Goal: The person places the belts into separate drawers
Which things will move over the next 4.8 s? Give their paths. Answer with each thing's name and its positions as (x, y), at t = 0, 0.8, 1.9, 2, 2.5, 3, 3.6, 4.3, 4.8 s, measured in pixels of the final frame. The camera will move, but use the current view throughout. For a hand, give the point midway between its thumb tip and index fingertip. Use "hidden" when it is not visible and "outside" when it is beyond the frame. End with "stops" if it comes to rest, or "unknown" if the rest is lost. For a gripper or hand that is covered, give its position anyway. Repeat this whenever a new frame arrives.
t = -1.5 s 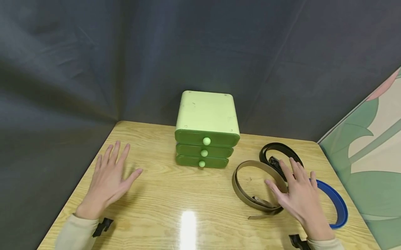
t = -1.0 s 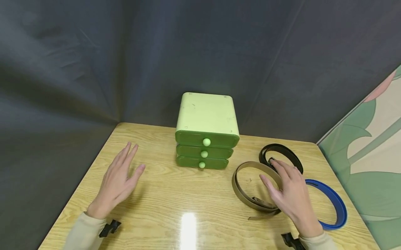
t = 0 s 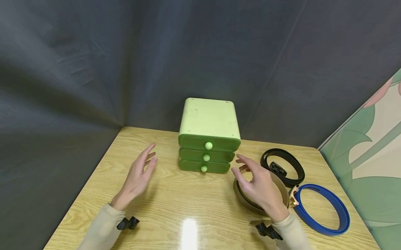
left hand: (159, 151) (166, 144) (184, 143) stops
right hand: (240, 163) (226, 156) (212, 148) (213, 148) (212, 147) (212, 147) (213, 149) (213, 153) (213, 155)

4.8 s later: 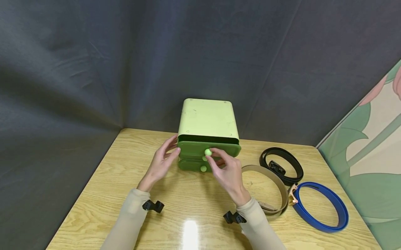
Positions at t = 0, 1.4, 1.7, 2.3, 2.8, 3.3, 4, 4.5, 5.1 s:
green top drawer with round knob: (209, 147) (208, 149) (208, 151) (208, 152) (208, 154) stops
right hand: (212, 154) (212, 161) (213, 163) (213, 167) (212, 171) (212, 174) (211, 178) stops

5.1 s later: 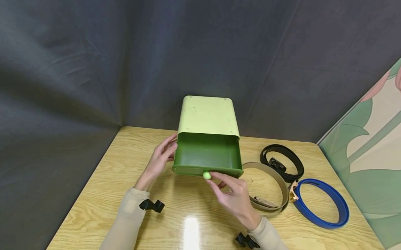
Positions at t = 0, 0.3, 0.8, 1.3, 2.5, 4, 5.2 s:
right hand: (213, 179) (218, 180) (233, 181) (241, 184) (260, 204) (257, 205) (257, 204)

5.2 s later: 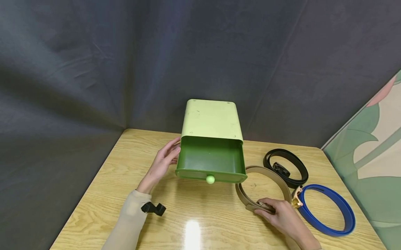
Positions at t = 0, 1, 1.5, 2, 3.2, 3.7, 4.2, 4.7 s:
coiled tan belt: (263, 190) (264, 190) (266, 189) (267, 187) (271, 184) (271, 182) (271, 178) (272, 173)
right hand: (260, 209) (262, 205) (265, 204) (268, 201) (272, 195) (273, 192) (275, 190) (277, 187)

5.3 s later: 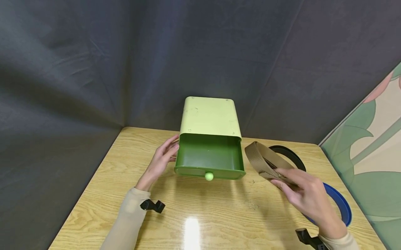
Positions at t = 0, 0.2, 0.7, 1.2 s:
coiled tan belt: (272, 165) (272, 163) (270, 157) (266, 153)
right hand: (278, 179) (277, 175) (279, 171) (275, 170)

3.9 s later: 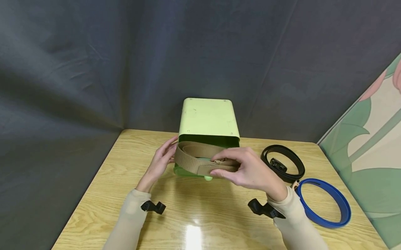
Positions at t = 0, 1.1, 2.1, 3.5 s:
coiled tan belt: (209, 159) (208, 152) stops
right hand: (217, 169) (214, 162) stops

